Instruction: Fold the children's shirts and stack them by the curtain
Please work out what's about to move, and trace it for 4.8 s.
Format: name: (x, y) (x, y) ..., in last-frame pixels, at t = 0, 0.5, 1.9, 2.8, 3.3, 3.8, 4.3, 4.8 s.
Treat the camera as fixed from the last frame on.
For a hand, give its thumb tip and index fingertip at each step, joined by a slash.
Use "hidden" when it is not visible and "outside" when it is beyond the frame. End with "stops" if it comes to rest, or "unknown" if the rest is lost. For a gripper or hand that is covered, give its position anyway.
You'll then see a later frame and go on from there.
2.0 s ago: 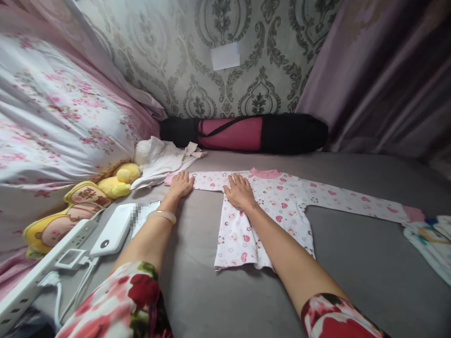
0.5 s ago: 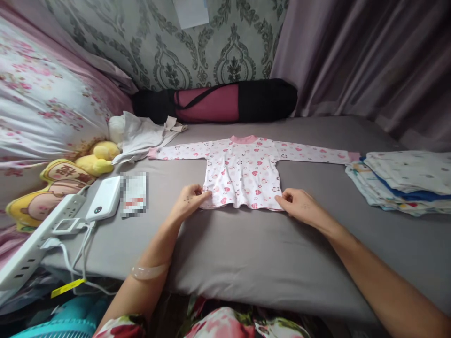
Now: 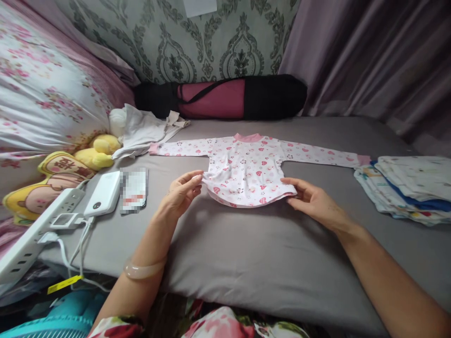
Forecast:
left hand: (203, 179)/(202, 172) (206, 178)/(202, 174) (200, 180)/(202, 186) (230, 180)/(224, 171) (234, 159)/(228, 151) (235, 148)/(234, 141) (235, 145)/(233, 143) (231, 152)/(230, 148)
right hand: (286, 198)/(280, 182) (293, 182)/(288, 182) (297, 190)/(284, 191) (260, 187)/(261, 173) (249, 166)/(253, 156) (251, 147)/(260, 137) (249, 149)/(257, 140) (253, 208)/(251, 188)

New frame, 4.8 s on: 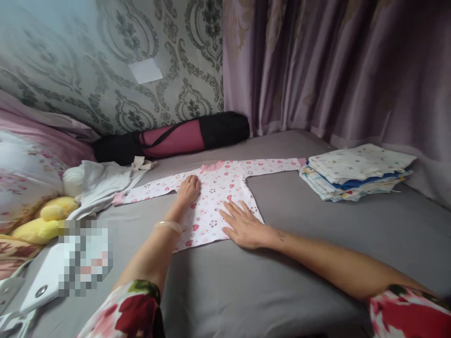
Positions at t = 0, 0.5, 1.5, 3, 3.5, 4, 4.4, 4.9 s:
left hand: (198, 181)/(197, 178) (239, 191)/(243, 186) (274, 206)/(259, 193) (197, 200)/(188, 194) (221, 208)/(216, 198) (221, 210)/(222, 197) (224, 208)/(224, 199) (226, 209)/(225, 198)
right hand: (224, 231)/(220, 212) (254, 177)/(248, 174) (255, 171)/(249, 172) (231, 186)/(233, 178) (241, 229)/(233, 212) (270, 218)/(261, 220) (289, 162)/(284, 162) unknown

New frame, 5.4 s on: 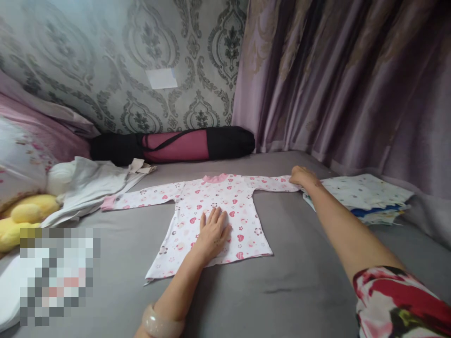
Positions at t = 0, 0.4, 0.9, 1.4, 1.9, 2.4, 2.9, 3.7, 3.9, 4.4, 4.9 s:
white child's shirt with pink print: (213, 217) (214, 217) (226, 211) (236, 207) (233, 208) (234, 207) (231, 207) (219, 217) stops
left hand: (228, 227)/(227, 214) (228, 226)/(226, 214) (230, 204)/(229, 208) (247, 182)/(250, 178) (257, 187)/(250, 178) (263, 193)/(250, 177) (233, 176)/(228, 175) (208, 183)/(203, 182) (202, 182)/(199, 181) (198, 182)/(195, 181) (195, 183)/(189, 176)
right hand: (293, 180)/(292, 177) (278, 166)/(282, 165) (288, 155)/(292, 157) (305, 149)/(305, 153) (303, 150)/(303, 154) (286, 148)/(290, 150) (263, 147)/(266, 147) (248, 161)/(246, 162) (254, 165)/(250, 165) (238, 184)/(238, 175) (233, 185)/(237, 177)

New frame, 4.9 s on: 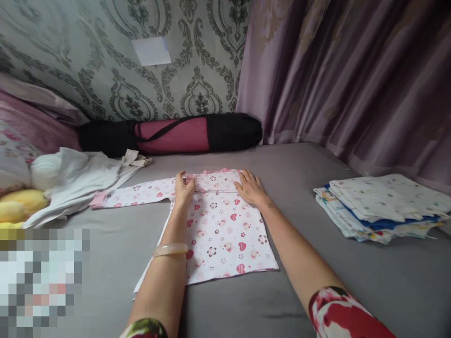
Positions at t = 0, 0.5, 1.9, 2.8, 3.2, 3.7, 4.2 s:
left hand: (193, 180)/(187, 171) (192, 185)/(195, 177) (189, 189)/(194, 181) (169, 173)/(169, 171) (170, 177)/(174, 175) (174, 183)/(179, 180) (190, 185)/(193, 178)
right hand: (236, 182)/(240, 173) (229, 184)/(236, 175) (234, 178)/(242, 170) (204, 183)/(207, 172) (192, 189)/(196, 179) (180, 191)/(187, 180) (194, 182)/(200, 173)

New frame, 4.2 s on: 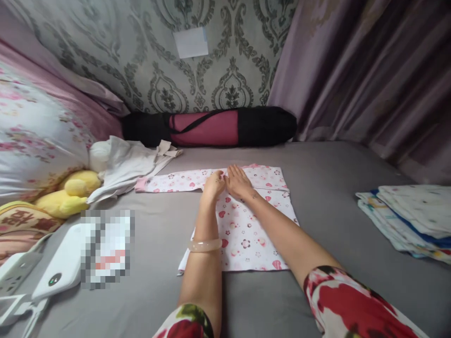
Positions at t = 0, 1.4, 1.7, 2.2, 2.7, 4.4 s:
left hand: (222, 179)/(223, 172) (226, 179)/(216, 177) (226, 179)/(227, 173) (237, 182)/(233, 174) (213, 187)/(215, 177) unknown
right hand: (225, 176)/(229, 167) (299, 168)/(291, 165) (274, 175)/(274, 168) (265, 179)/(270, 170) (264, 178)/(269, 170) (195, 186)/(207, 169)

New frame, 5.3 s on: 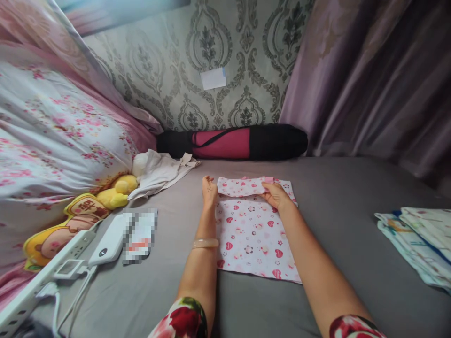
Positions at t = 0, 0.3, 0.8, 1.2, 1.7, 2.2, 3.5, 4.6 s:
left hand: (210, 182)/(211, 175) (219, 186)/(221, 177) (226, 190)/(229, 183) (226, 191)/(230, 185) (245, 190)/(244, 183) (237, 187)/(231, 181) (220, 186)/(224, 183) (210, 183)/(213, 182)
right hand: (261, 183)/(261, 180) (266, 182)/(267, 178) (273, 186)/(273, 181) (283, 187)/(284, 183) (248, 192)/(246, 184) (258, 188)/(270, 181) unknown

